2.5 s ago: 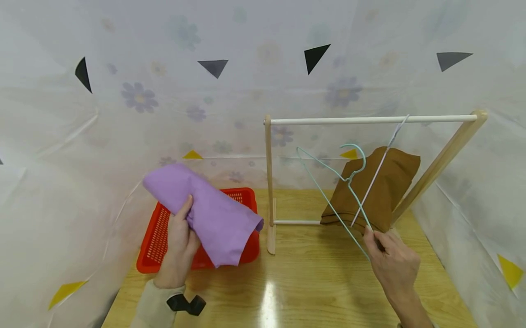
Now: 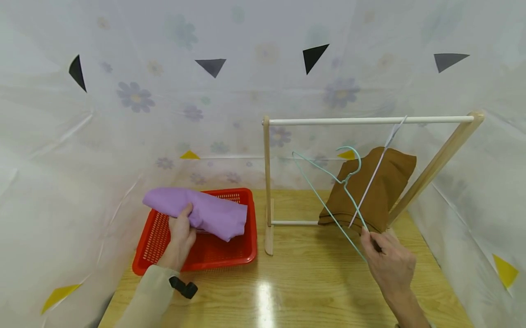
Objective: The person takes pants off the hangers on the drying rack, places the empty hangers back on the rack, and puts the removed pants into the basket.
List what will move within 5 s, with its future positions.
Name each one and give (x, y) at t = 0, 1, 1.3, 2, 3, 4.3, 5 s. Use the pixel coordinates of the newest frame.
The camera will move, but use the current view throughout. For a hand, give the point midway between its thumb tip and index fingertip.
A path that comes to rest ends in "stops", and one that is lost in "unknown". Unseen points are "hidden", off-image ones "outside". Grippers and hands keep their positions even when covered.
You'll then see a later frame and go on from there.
purple folded pants: (201, 210) (202, 224) (201, 225) (202, 224) (203, 226) (208, 231) (208, 231)
left hand: (191, 201) (189, 218) (188, 223) (192, 226) (191, 237) (200, 224) (201, 218)

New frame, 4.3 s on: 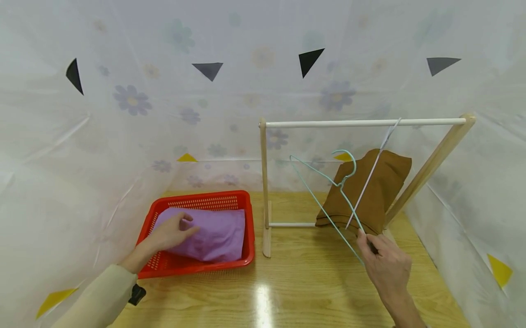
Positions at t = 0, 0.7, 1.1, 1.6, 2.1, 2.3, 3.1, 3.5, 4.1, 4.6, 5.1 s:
purple folded pants: (205, 233) (206, 234) (206, 235) (208, 236) (207, 236) (208, 236) (210, 236) (214, 245) (212, 246) (210, 248) (199, 223)
left hand: (197, 227) (198, 221) (199, 225) (200, 236) (200, 243) (201, 245) (207, 236) (221, 226) (234, 226) (237, 229) (237, 236)

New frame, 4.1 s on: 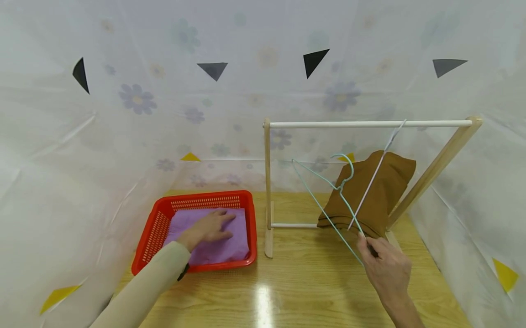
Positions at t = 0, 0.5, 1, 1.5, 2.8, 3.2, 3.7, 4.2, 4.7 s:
purple folded pants: (214, 246) (212, 247) (201, 223) (201, 225) (203, 236) stops
left hand: (236, 226) (239, 229) (239, 236) (239, 238) (197, 226) (197, 230) (198, 232) (198, 232) (198, 226)

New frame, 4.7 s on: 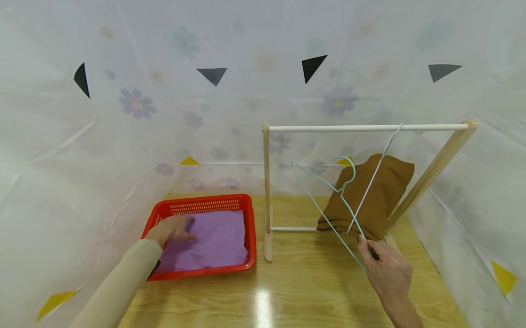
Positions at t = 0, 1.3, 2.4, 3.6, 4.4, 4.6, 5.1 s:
teal wire hanger: (333, 204) (332, 202) (330, 201) (330, 202) (326, 197) (325, 195) (324, 191)
left hand: (197, 229) (240, 196) (263, 200) (268, 194) stops
right hand: (367, 244) (366, 242) (363, 242) (362, 242) (356, 238) (356, 237) (354, 231)

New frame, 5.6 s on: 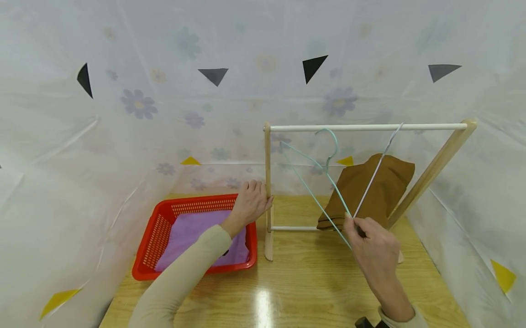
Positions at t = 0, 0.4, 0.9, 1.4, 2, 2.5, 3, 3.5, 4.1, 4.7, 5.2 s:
teal wire hanger: (321, 183) (316, 177) (309, 170) (301, 165) (294, 168) (291, 172) (287, 175) (284, 176) (290, 179) (291, 186) (291, 186)
right hand: (352, 223) (346, 215) (338, 204) (327, 195) (317, 199) (312, 201) (309, 204) (307, 207) (306, 200) (311, 199) (331, 198)

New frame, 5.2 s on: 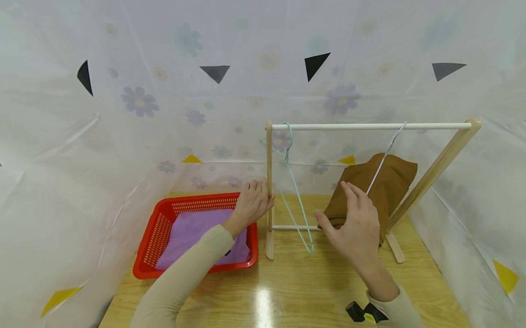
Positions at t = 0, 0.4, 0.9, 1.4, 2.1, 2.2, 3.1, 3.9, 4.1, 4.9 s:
brown folded pants: (375, 190) (375, 190) (375, 190) (375, 190) (364, 193) (364, 193) (361, 198) (361, 204) (361, 206) (363, 214)
right hand: (333, 197) (353, 194) (365, 194) (363, 194) (372, 204) (375, 205) (380, 207) (395, 203) (397, 204) (403, 204)

